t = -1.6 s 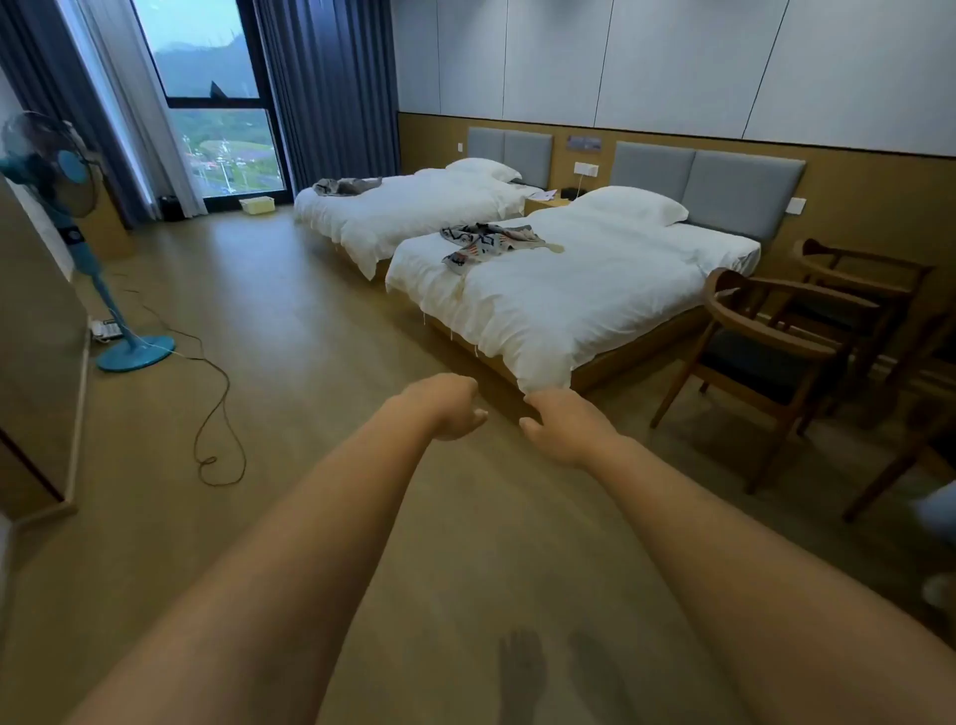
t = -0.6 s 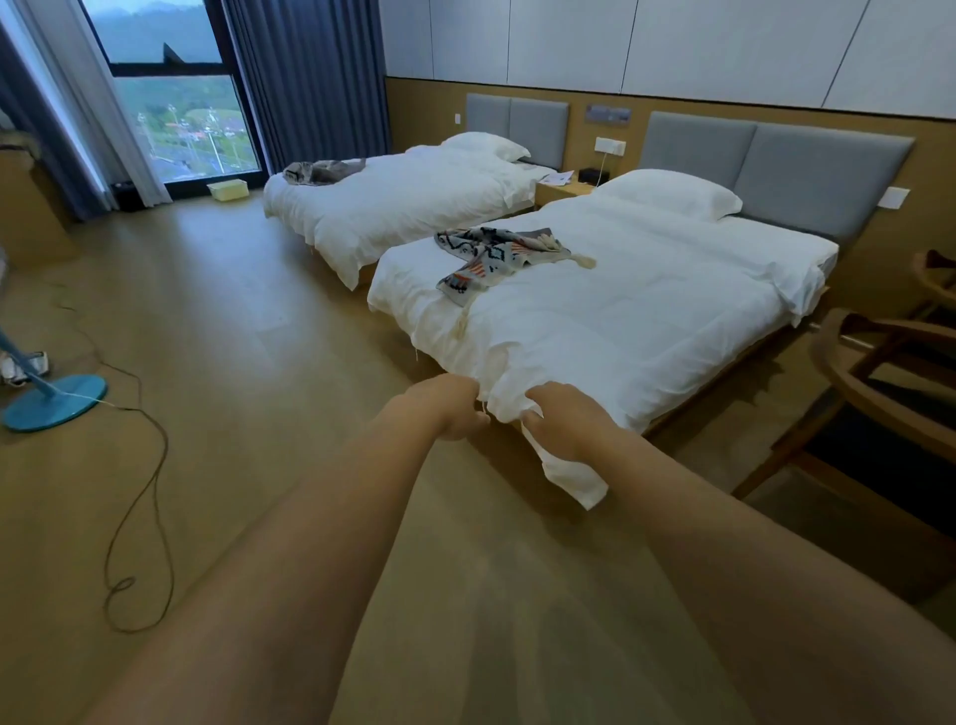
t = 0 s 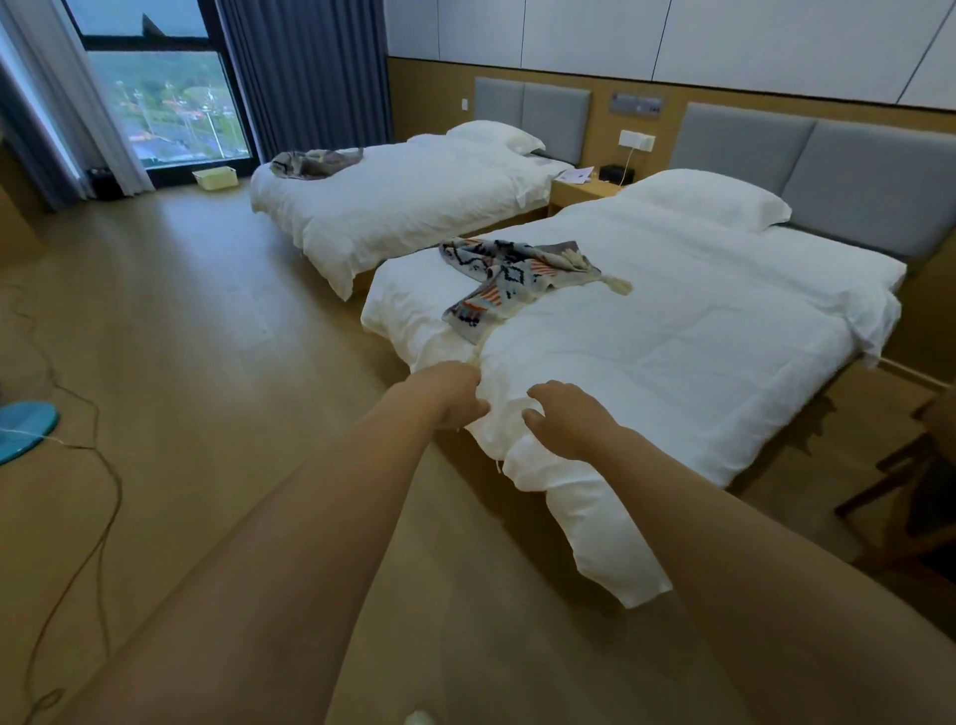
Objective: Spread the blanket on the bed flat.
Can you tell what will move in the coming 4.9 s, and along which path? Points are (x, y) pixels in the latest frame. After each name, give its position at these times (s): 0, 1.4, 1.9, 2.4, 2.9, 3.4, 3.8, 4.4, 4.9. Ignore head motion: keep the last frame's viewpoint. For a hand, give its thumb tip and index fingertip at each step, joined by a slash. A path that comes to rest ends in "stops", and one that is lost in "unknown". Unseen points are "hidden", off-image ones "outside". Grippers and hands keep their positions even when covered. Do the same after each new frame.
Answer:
patterned knit blanket with tassels: (512, 274) (512, 274) (512, 274) (512, 274) (509, 287) (501, 262) (492, 267) (508, 272) (508, 272)
left hand: (489, 399)/(474, 376) (480, 206)/(479, 208) (498, 206)/(501, 207) (484, 220)/(488, 222) (483, 244)/(491, 243) (459, 227)/(456, 230) (440, 235)/(438, 239) (473, 235)/(475, 232) (516, 268)/(517, 272)
right hand: (525, 407)/(531, 396) (492, 215)/(496, 222) (505, 214)/(511, 222) (520, 233)/(522, 231) (534, 255)/(540, 256) (525, 212)/(524, 213) (491, 227)/(486, 219) (498, 235)/(504, 237) (553, 272)/(561, 277)

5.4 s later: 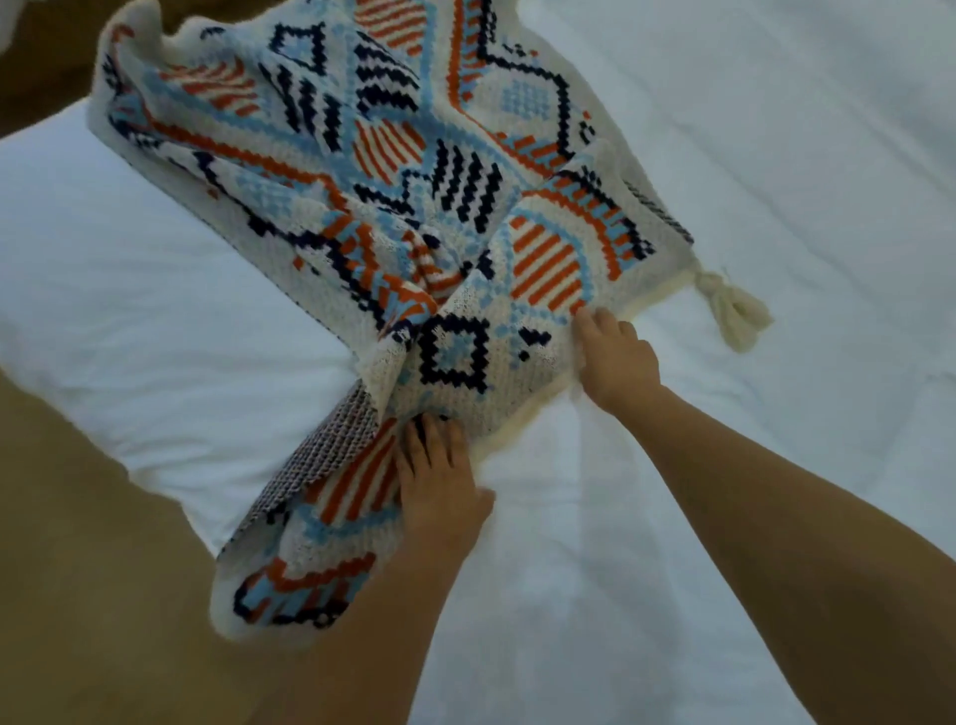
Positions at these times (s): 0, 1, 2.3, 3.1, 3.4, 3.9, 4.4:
patterned knit blanket with tassels: (411, 247) (501, 350) (609, 395) (576, 321) (576, 321) (537, 295) (523, 295)
left hand: (489, 481)/(443, 413) (690, 623)/(688, 601) outside (342, 490)/(354, 456) (232, 362)/(241, 341) (169, 187)/(151, 169) (89, 204)/(111, 186)
right hand: (595, 363)/(583, 309) (955, 501)/(934, 473) (887, 647)/(871, 617) (441, 469)/(446, 448) (292, 347)/(296, 349) (176, 271)/(229, 224) (186, 268)/(198, 251)

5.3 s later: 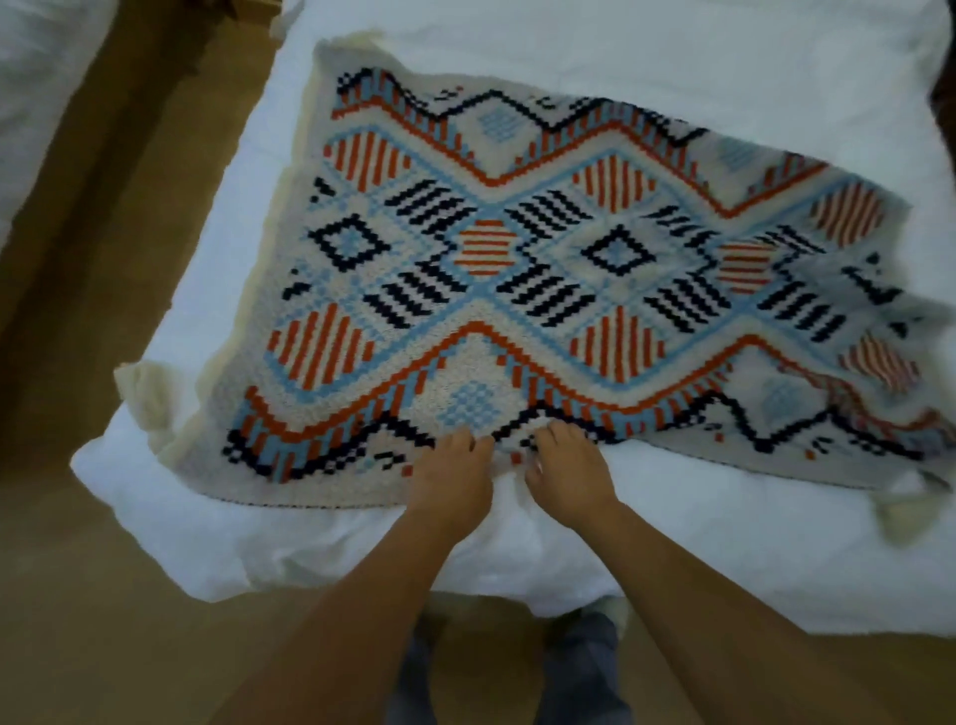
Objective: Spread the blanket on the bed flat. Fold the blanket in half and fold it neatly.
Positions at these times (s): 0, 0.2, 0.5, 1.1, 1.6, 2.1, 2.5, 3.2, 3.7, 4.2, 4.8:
patterned knit blanket with tassels: (597, 262) (607, 271) (617, 271) (641, 301) (699, 305) (756, 311) (823, 316) (738, 268) (692, 216) (690, 204) (682, 239)
left hand: (479, 462)/(485, 430) (595, 491)/(612, 469) (624, 457)/(625, 432) (664, 530)/(658, 518) (810, 508)/(798, 487) (885, 492)/(888, 452) (942, 523)/(919, 501) (897, 323)/(879, 317) (817, 170)/(815, 156) (843, 196)/(823, 197) (841, 212)/(824, 191)
right hand: (528, 456)/(535, 435) (669, 461)/(674, 431) (714, 443)/(694, 424) (746, 527)/(726, 503) (929, 497)/(934, 488) (934, 471)/(924, 452) outside (935, 338)/(941, 341) (895, 182)/(872, 214) (864, 178)/(878, 165) (850, 219)/(854, 209)

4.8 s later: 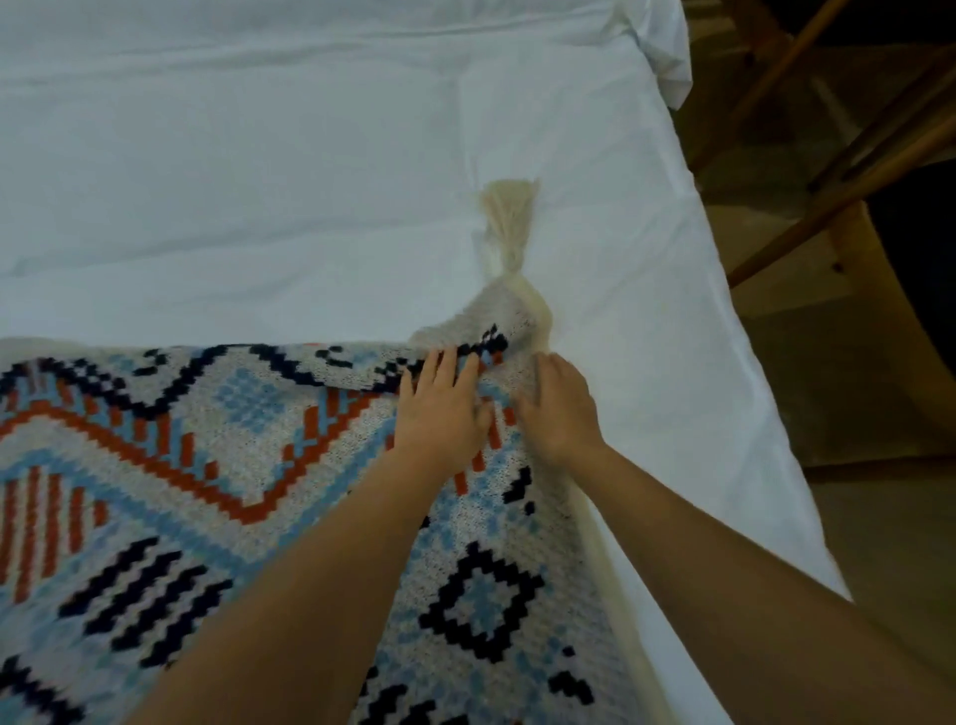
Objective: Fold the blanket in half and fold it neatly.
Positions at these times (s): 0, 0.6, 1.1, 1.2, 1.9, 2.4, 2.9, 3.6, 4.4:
patterned knit blanket with tassels: (179, 561) (95, 576) (202, 590) (209, 594) (111, 673) (111, 673) outside outside outside
left hand: (487, 395)/(470, 351) (400, 367)/(391, 354) (234, 298)/(221, 251) (300, 323)/(266, 269) (501, 632)/(456, 564) outside outside outside outside
right hand: (518, 389)/(534, 357) (445, 353)/(425, 318) (457, 251)/(456, 252) (423, 305)/(452, 268) (537, 605)/(567, 542) outside outside outside outside

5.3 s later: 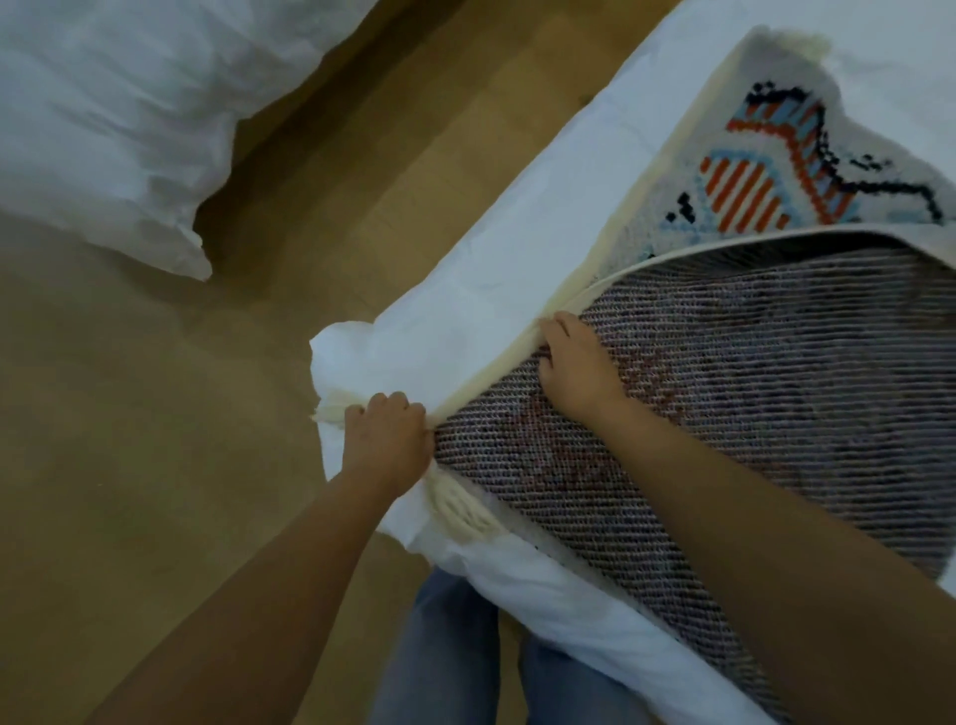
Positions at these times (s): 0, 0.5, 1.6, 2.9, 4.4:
patterned knit blanket with tassels: (732, 381) (760, 414) (760, 414) (760, 414) (784, 358)
left hand: (424, 424)/(411, 424) (528, 540)/(546, 521) (467, 430)/(474, 407) outside (830, 119)/(827, 134)
right hand: (544, 351)/(541, 318) (627, 632)/(655, 593) (521, 424)/(532, 429) (714, 47)/(718, 76) (868, 98)/(880, 122)

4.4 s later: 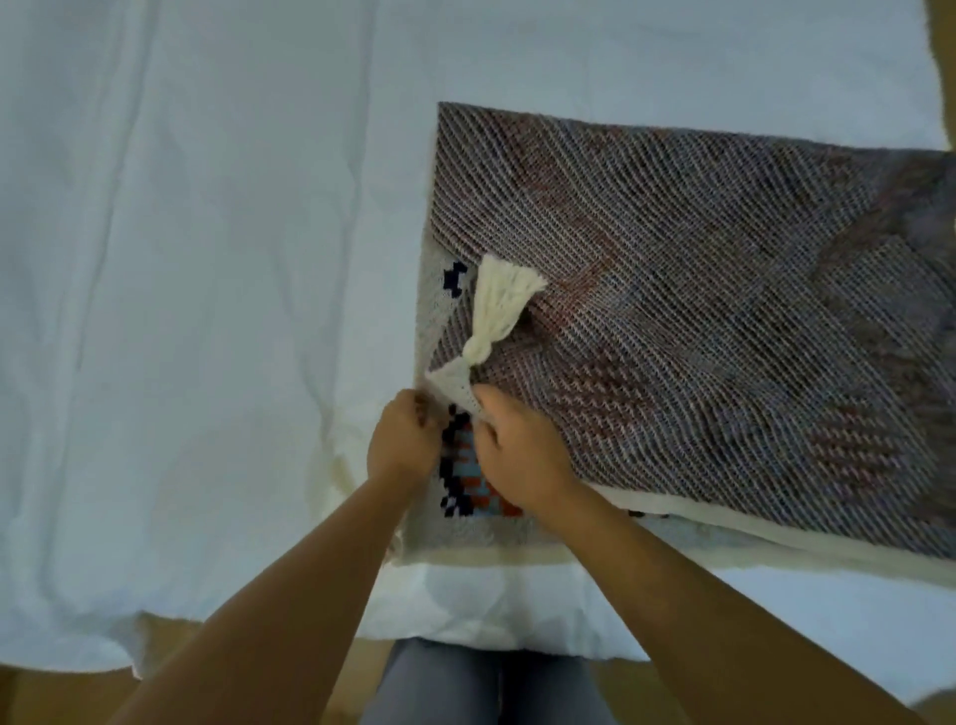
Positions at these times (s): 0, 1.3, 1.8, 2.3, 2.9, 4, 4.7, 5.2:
patterned knit blanket with tassels: (702, 329) (671, 333) (664, 319) (697, 350) (686, 329) (667, 343) (714, 339) (781, 371)
left hand: (431, 409)/(428, 397) (407, 580)/(401, 564) (372, 435)/(382, 407) (457, 273)/(434, 263) (438, 170)/(424, 171) (441, 269)/(452, 283) (553, 194)/(555, 198) (901, 204)/(862, 215)
right hand: (477, 414)/(470, 380) (469, 558)/(453, 537) (443, 599)/(412, 584) (479, 349)/(477, 337) (492, 235)/(520, 193) (405, 385)/(454, 365) (540, 430)/(538, 423) (854, 447)/(843, 450)

